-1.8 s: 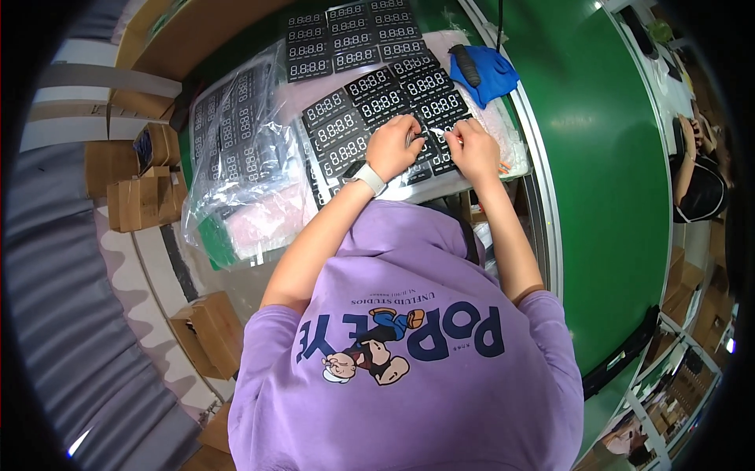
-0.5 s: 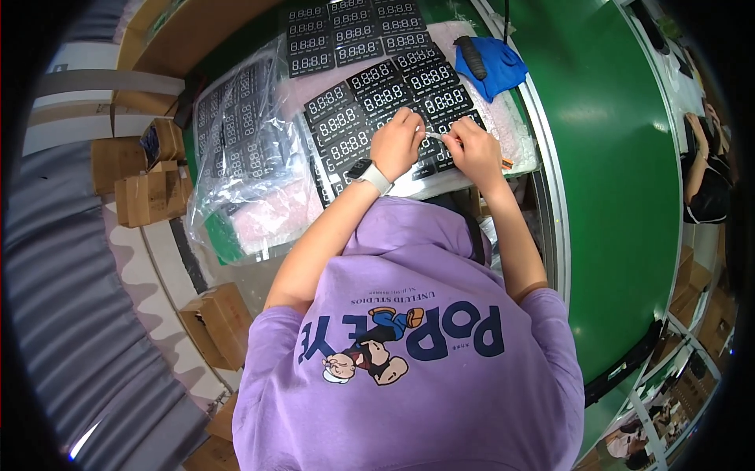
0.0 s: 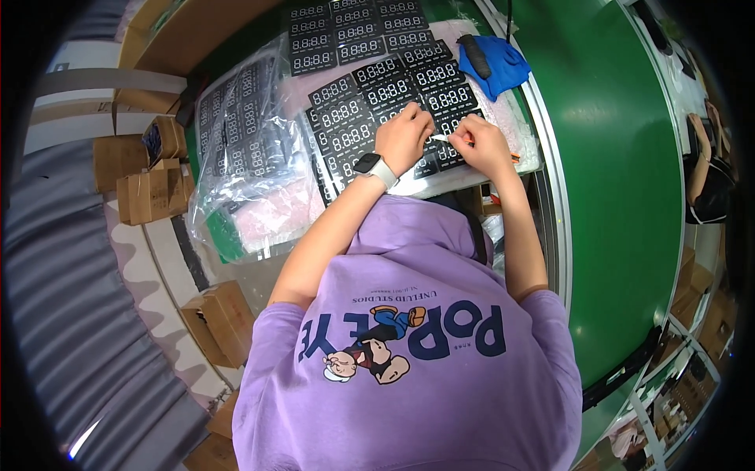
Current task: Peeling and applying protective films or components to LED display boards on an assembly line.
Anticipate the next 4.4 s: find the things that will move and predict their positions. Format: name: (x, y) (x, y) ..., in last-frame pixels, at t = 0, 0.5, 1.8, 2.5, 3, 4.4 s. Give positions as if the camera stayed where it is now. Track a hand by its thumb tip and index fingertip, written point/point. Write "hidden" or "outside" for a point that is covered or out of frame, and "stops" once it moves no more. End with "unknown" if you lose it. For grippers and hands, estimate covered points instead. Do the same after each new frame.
craft knife with orange handle: (455, 140) (457, 135) (451, 125) (434, 96) (432, 97) (419, 91)
left hand: (429, 133)/(430, 130) (316, 136)/(308, 138) (318, 130)/(313, 127) (410, 99)/(403, 93) (411, 99)/(407, 95) (400, 88)/(397, 84)
right hand: (452, 135)/(460, 134) (452, 131)/(456, 130) (447, 119)/(456, 122) (434, 94)/(440, 93) (431, 97)/(438, 98) (419, 89)/(421, 85)

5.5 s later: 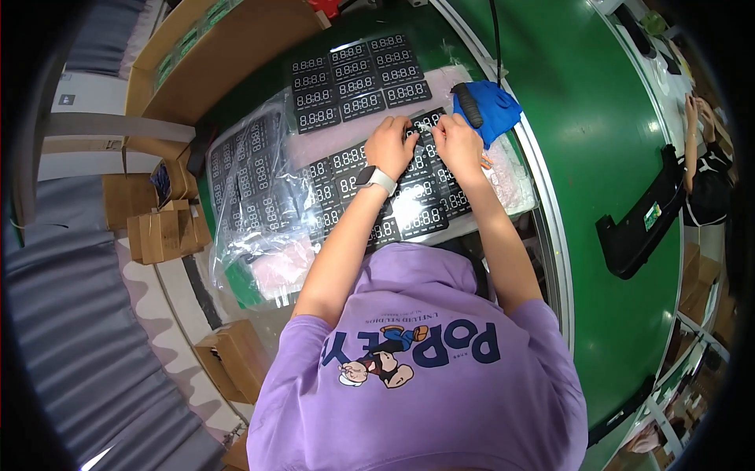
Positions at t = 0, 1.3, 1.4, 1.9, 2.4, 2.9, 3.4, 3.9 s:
craft knife with orange handle: (436, 132) (433, 138) (434, 138) (433, 141) (444, 145) (442, 160) stops
left hand: (415, 135)/(408, 125) (417, 135)/(409, 126) (417, 136)/(410, 125) (406, 140)/(400, 137) (362, 155)/(356, 150) (425, 161)/(416, 154) stops
right hand: (435, 126)/(442, 129) (433, 130)/(440, 129) (433, 132)/(440, 130) (429, 139)/(419, 127) (444, 142)/(446, 134) (441, 157)/(449, 157) stops

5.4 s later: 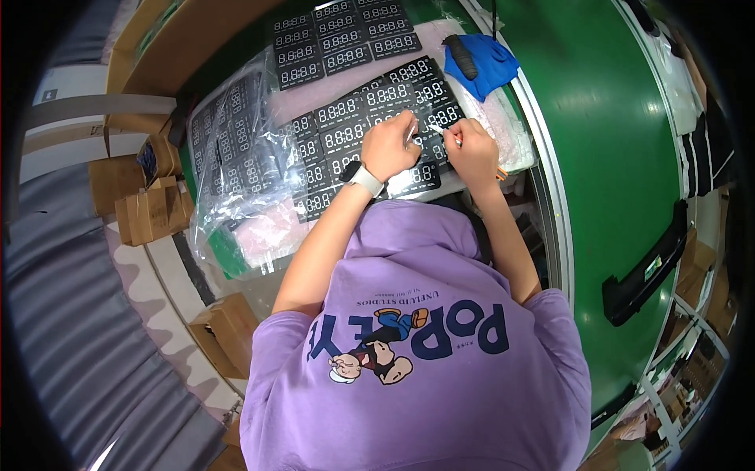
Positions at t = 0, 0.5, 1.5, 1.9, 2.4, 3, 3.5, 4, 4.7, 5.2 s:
craft knife with orange handle: (449, 137) (446, 140) (441, 143) (437, 129) (451, 149) (445, 155) hidden hidden (442, 94) (398, 100)
black digit display overlay sheet: (394, 127) (395, 126) (394, 130) (387, 129) (386, 129) (388, 130) (388, 125) (421, 55) (333, 35) (333, 35)
left hand: (413, 143)/(412, 131) (425, 143)/(420, 133) (420, 145)/(414, 139) (332, 173)/(312, 174) (415, 151)/(413, 139) (428, 153)/(422, 149) (418, 151)/(414, 148) (243, 188)/(240, 191) (314, 151)/(310, 149) (340, 113)/(336, 106)
right hand: (448, 131)/(456, 134) (445, 138)/(453, 140) (442, 142)/(430, 129) (435, 128)/(422, 115) (447, 144)/(456, 143) (445, 153)/(451, 154) (436, 130)/(443, 135) (518, 75)/(516, 78) (386, 60)/(401, 66) (389, 95)/(395, 94)

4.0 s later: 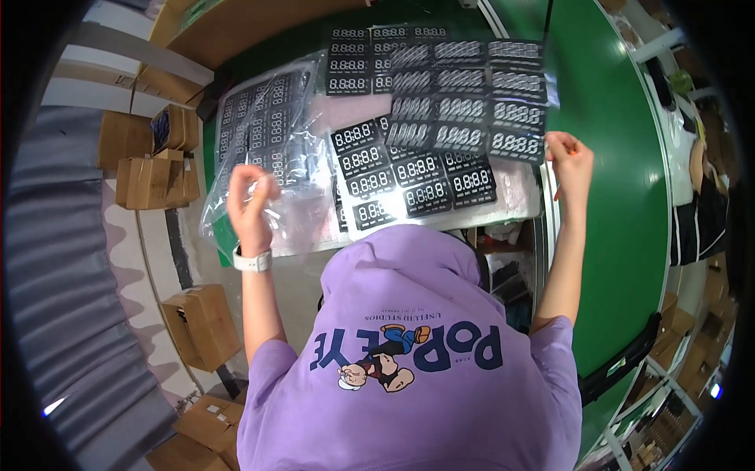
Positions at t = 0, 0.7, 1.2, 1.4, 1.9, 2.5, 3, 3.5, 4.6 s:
craft knife with orange handle: hidden (472, 136) (430, 132) (408, 125) (405, 128) (401, 134) (403, 130) (409, 127) (414, 141)
black digit display overlay sheet: (465, 97) (387, 57) stops
left hand: (276, 177)/(271, 179) (346, 161)/(342, 158) (375, 131)/(373, 124) (380, 130)/(377, 124) (382, 131)/(377, 128) (381, 131)/(382, 126) (384, 131)/(385, 121) (379, 128)/(377, 126) (383, 145)/(378, 138)
right hand: (544, 132)/(541, 134) (430, 92)/(439, 102) (424, 126)/(428, 126) (407, 122)/(415, 123) (406, 125)/(413, 125) (399, 130)/(404, 127) (401, 127)/(406, 125) (408, 123)/(415, 123) (413, 140)/(421, 137)

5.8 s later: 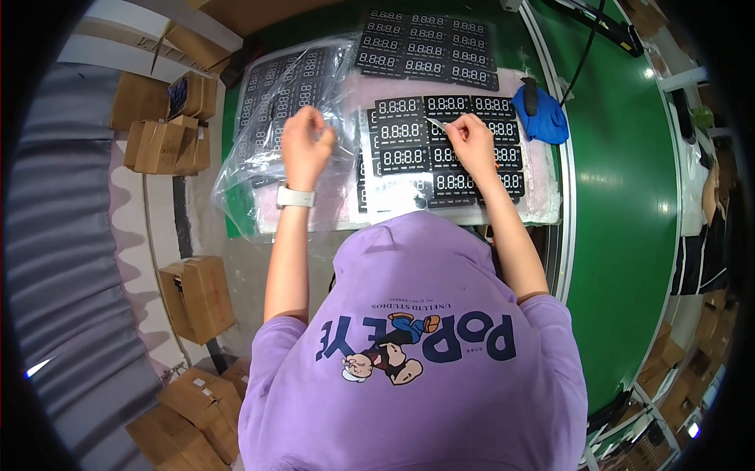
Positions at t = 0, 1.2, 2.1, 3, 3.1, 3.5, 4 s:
craft knife with orange handle: (447, 128) (452, 168) (469, 153) (450, 169) stops
left hand: (332, 129)/(322, 127) (416, 161)/(412, 155) (373, 153)/(377, 142) (429, 172)/(426, 168) stops
right hand: (448, 128)/(456, 132) (433, 167)/(439, 166) (461, 146)/(467, 149) (451, 165)/(459, 168) stops

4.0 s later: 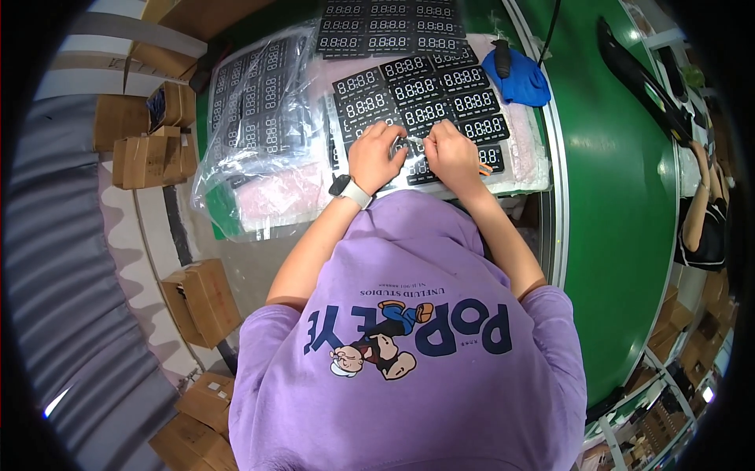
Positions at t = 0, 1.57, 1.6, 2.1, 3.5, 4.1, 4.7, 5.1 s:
craft knife with orange handle: (426, 142) (418, 138) (421, 135) (398, 142) (449, 140) stops
black digit display overlay sheet: (421, 118) (408, 124) (410, 122) (407, 121) (401, 121) (403, 117) (404, 125) (406, 125)
left hand: (405, 149)/(401, 139) (355, 160)/(353, 161) (345, 160)/(342, 161) (302, 148)/(295, 133) (427, 141)/(425, 138) (415, 137)/(413, 136) (301, 112)/(291, 111) (363, 117)/(358, 113)
right hand: (426, 140)/(433, 139) (405, 146)/(412, 143) (406, 145)/(412, 142) (399, 141)/(408, 144) (450, 138)/(458, 140) (435, 141)/(444, 140) (436, 136)/(447, 136) (442, 136)/(451, 137)

